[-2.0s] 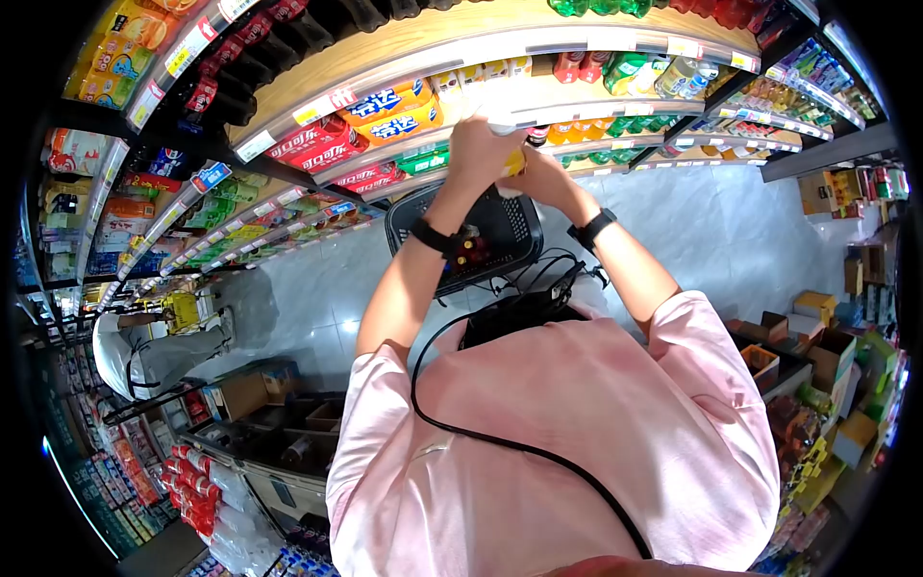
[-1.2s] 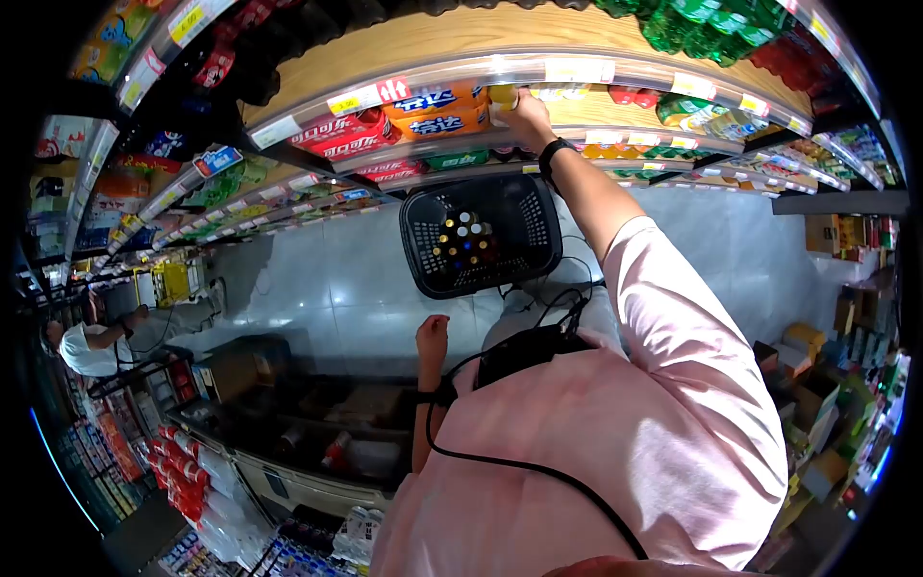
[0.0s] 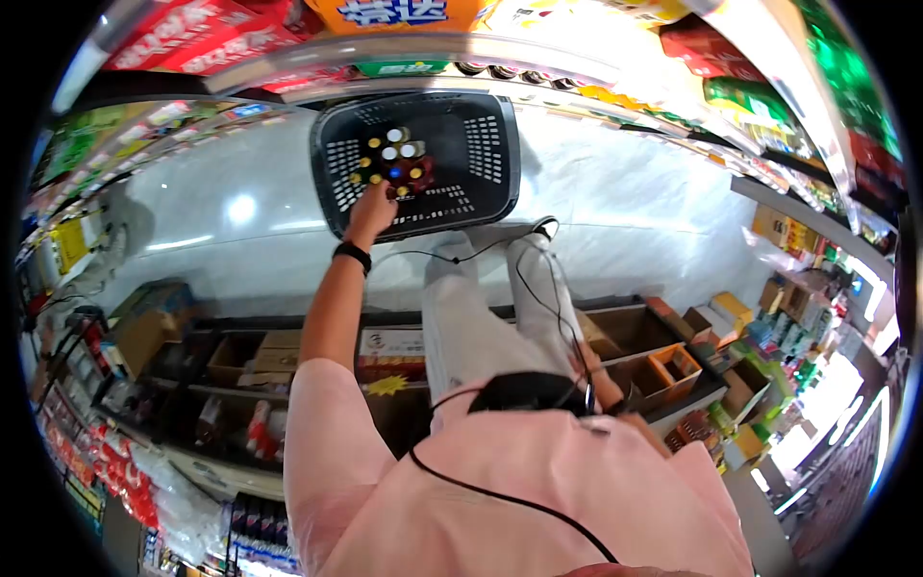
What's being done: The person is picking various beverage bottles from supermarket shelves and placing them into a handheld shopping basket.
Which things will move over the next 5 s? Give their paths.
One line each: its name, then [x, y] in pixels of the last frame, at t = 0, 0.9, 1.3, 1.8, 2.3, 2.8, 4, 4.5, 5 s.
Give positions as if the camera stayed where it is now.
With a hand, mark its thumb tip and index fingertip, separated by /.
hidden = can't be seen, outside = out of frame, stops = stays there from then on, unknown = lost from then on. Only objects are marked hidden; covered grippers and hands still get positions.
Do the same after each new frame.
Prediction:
yellow juice bottle with white label: [411, 150] [406, 150] [454, 221] [672, 248] [683, 217] [616, 27] [596, 13] stops
left hand: [392, 196]/[387, 182] [419, 159]/[420, 165] [450, 220]/[458, 205] [747, 153]/[728, 121] [733, 158]/[738, 124] [389, 300]/[391, 293] [395, 327]/[389, 319] [400, 301]/[404, 307] [403, 321]/[404, 311]
right hand: [566, 355]/[573, 335] [595, 362]/[590, 353] [579, 322]/[584, 307] [630, 270]/[650, 192] [653, 207]/[649, 165] [600, 27]/[615, 13] [593, 228]/[601, 213] [555, 297]/[548, 288] [559, 302]/[550, 294]

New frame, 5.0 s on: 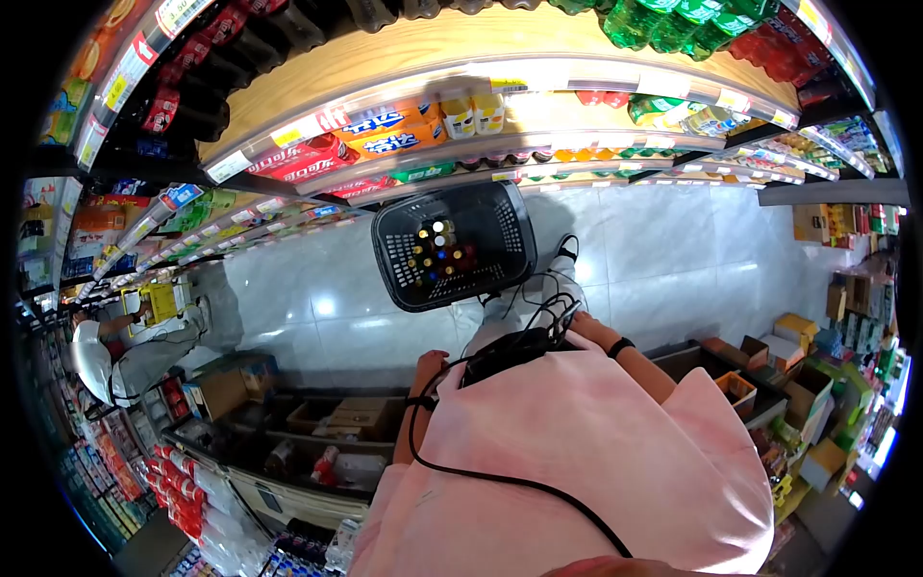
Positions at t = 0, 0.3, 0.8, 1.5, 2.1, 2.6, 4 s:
yellow juice bottle with white label: [440, 241] [440, 241] [440, 241] [440, 241] [426, 252] [453, 232] [538, 264]
left hand: [446, 359]/[447, 352] [448, 354]/[444, 356] [443, 351]/[446, 353] [445, 341]/[443, 336] [444, 241]/[443, 233] [438, 249]/[441, 242] [494, 144]/[499, 130]
right hand: [567, 328]/[561, 325] [563, 321]/[557, 317] [567, 323]/[563, 320] [573, 329]/[574, 315] [599, 348]/[600, 333] [587, 334]/[591, 325] [523, 249]/[522, 217]

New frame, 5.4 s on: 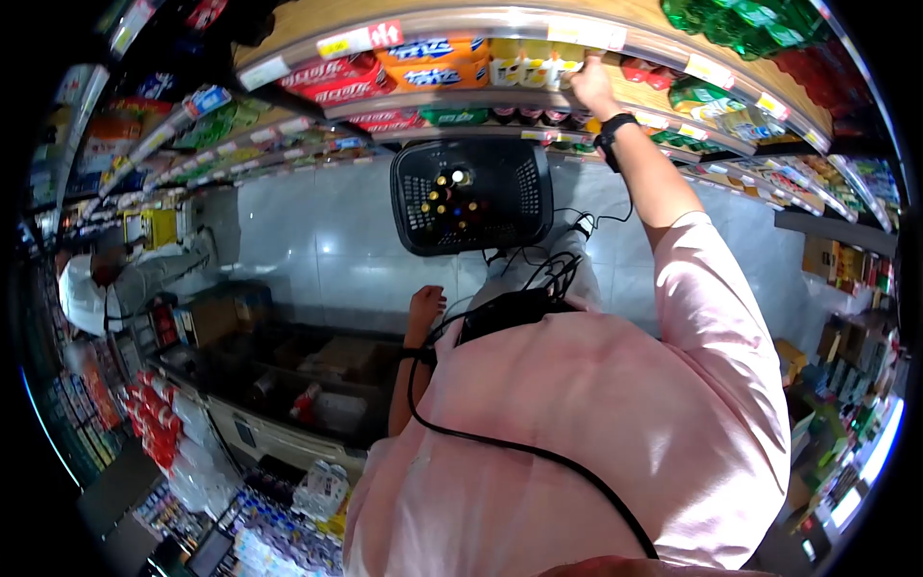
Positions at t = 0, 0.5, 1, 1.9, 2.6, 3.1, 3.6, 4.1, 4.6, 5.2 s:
yellow juice bottle with white label: [459, 177] [459, 177] [458, 171] [491, 203] [524, 217] [543, 214] [616, 77] [595, 68] stops
left hand: [439, 282]/[444, 285] [458, 264]/[448, 249] [462, 181]/[457, 166] [456, 184]/[457, 162] [476, 38]/[487, 20] [578, 123]/[527, 127] [421, 275]/[422, 278] [441, 303]/[440, 302] [441, 292]/[441, 294] [448, 278]/[449, 285]
right hand: [569, 66]/[582, 50] [598, 281]/[606, 271] [585, 328]/[596, 304] [584, 231]/[580, 219] [557, 241]/[528, 184] [535, 231]/[538, 183] [606, 84]/[618, 65] [595, 68]/[606, 60] [583, 235]/[577, 219] [573, 299]/[570, 284]

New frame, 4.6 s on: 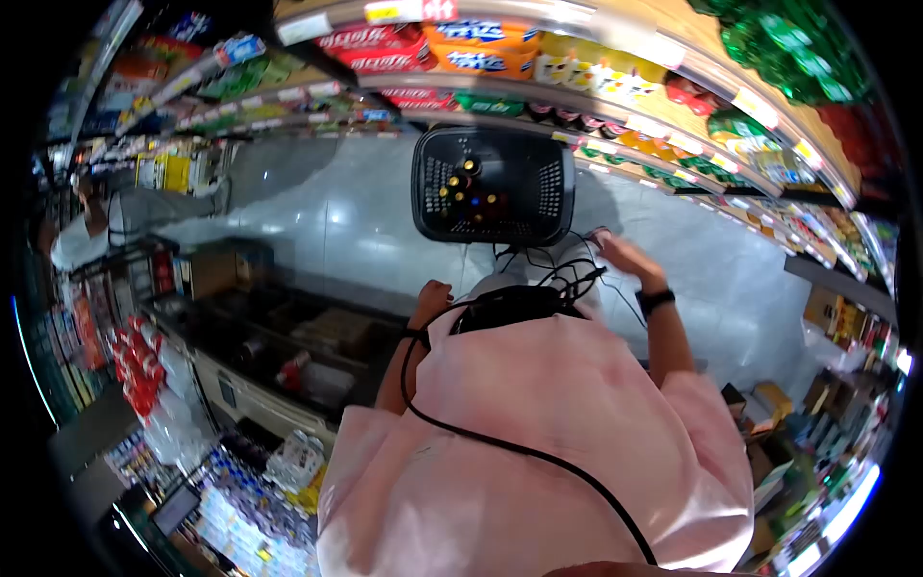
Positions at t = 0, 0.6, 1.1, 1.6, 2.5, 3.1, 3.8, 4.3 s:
cola bottle with cream label: [470, 167] [470, 167] [470, 167] [470, 167] [461, 168] [545, 174] [522, 131] [557, 103]
left hand: [447, 282]/[446, 284] [456, 268]/[456, 275] [455, 261]/[442, 250] [459, 225]/[457, 218] [469, 176]/[472, 175] [541, 78]/[525, 72] outside [569, 104]/[544, 27]
right hand: [600, 247]/[597, 230] [578, 309]/[578, 294] [585, 311]/[578, 298] [599, 347]/[604, 320] [587, 335]/[602, 312] [574, 214]/[572, 148] [525, 220]/[555, 132] [532, 193]/[604, 119]

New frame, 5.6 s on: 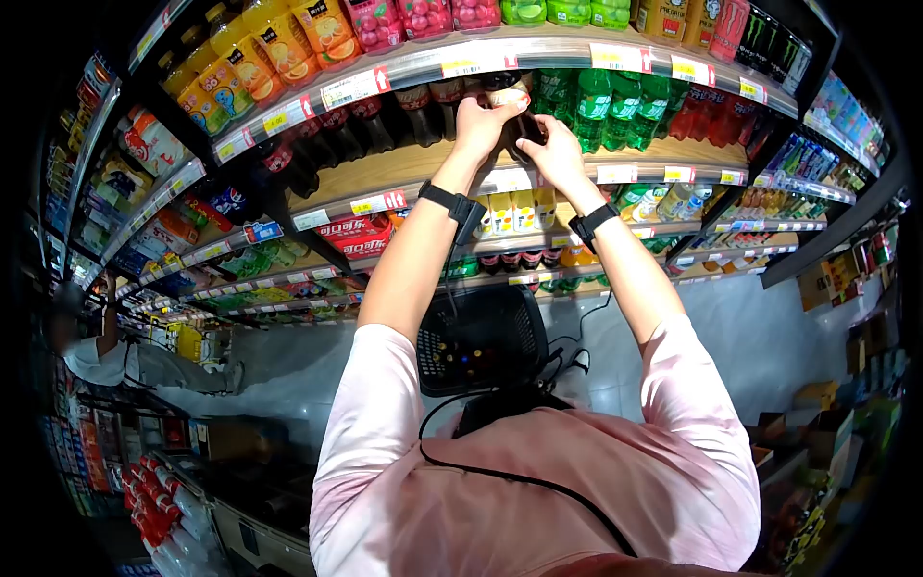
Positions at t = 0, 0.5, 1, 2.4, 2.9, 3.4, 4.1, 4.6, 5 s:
cola bottle with cream label: [511, 110] [519, 107] [519, 107] [518, 107] [520, 106] [521, 106] [530, 123] stops
left hand: [524, 99]/[508, 84] [535, 105]/[514, 92] [534, 106]/[513, 94] [533, 108]/[513, 100] [531, 110]/[508, 101] [532, 111]/[508, 103] [523, 135]/[498, 118] [455, 421]/[453, 426] [463, 403]/[463, 407]
right hand: [520, 140]/[536, 117] [520, 134]/[535, 115] [521, 135]/[535, 115] [521, 139]/[538, 120] [521, 139]/[539, 119] [521, 139]/[540, 119] [528, 147]/[551, 119] [582, 395]/[586, 389] [578, 420]/[582, 407]

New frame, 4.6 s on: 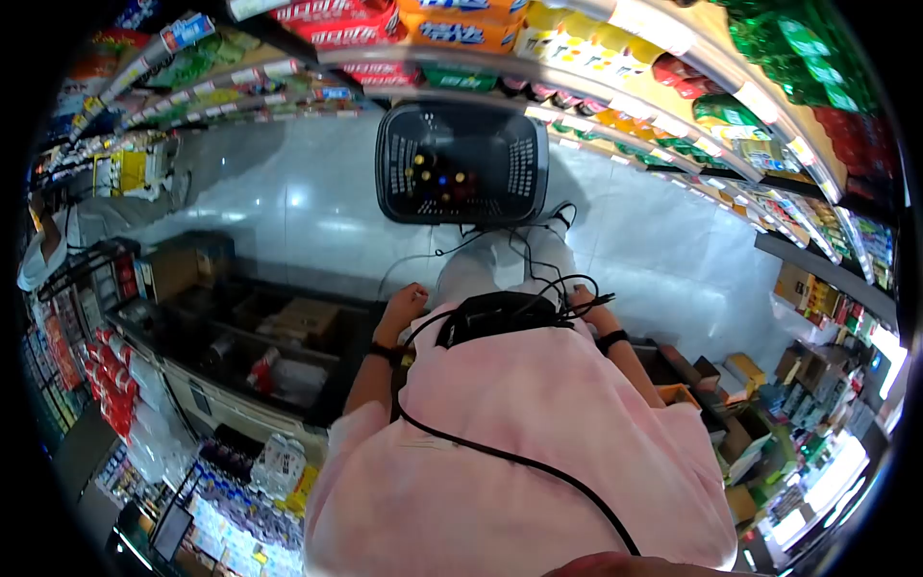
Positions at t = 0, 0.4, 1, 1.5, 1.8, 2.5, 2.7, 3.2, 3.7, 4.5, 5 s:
red-label cola bottle with yellow cap: [461, 179] [461, 179] [466, 178] [484, 203] [547, 198] [551, 130] [545, 164] [479, 259] [615, 228] [701, 143] [700, 104]
left hand: [425, 289]/[420, 293] [434, 253]/[432, 257] [463, 186]/[461, 178] [478, 197]/[477, 194] [515, 175]/[514, 170] outside [530, 1]/outside [396, 136]/[415, 112] [614, 203]/[614, 160] [596, 209]/[587, 206] [427, 228]/[420, 249]
right hand: [572, 290]/[577, 282] [559, 315]/[567, 300] [555, 338]/[567, 317] [560, 312]/[571, 296] [568, 258]/[572, 241] [545, 197]/[585, 139] [535, 219]/[572, 161] [510, 298]/[515, 238] [564, 253]/[600, 205] [689, 143]/[703, 142] [704, 95]/[713, 100]

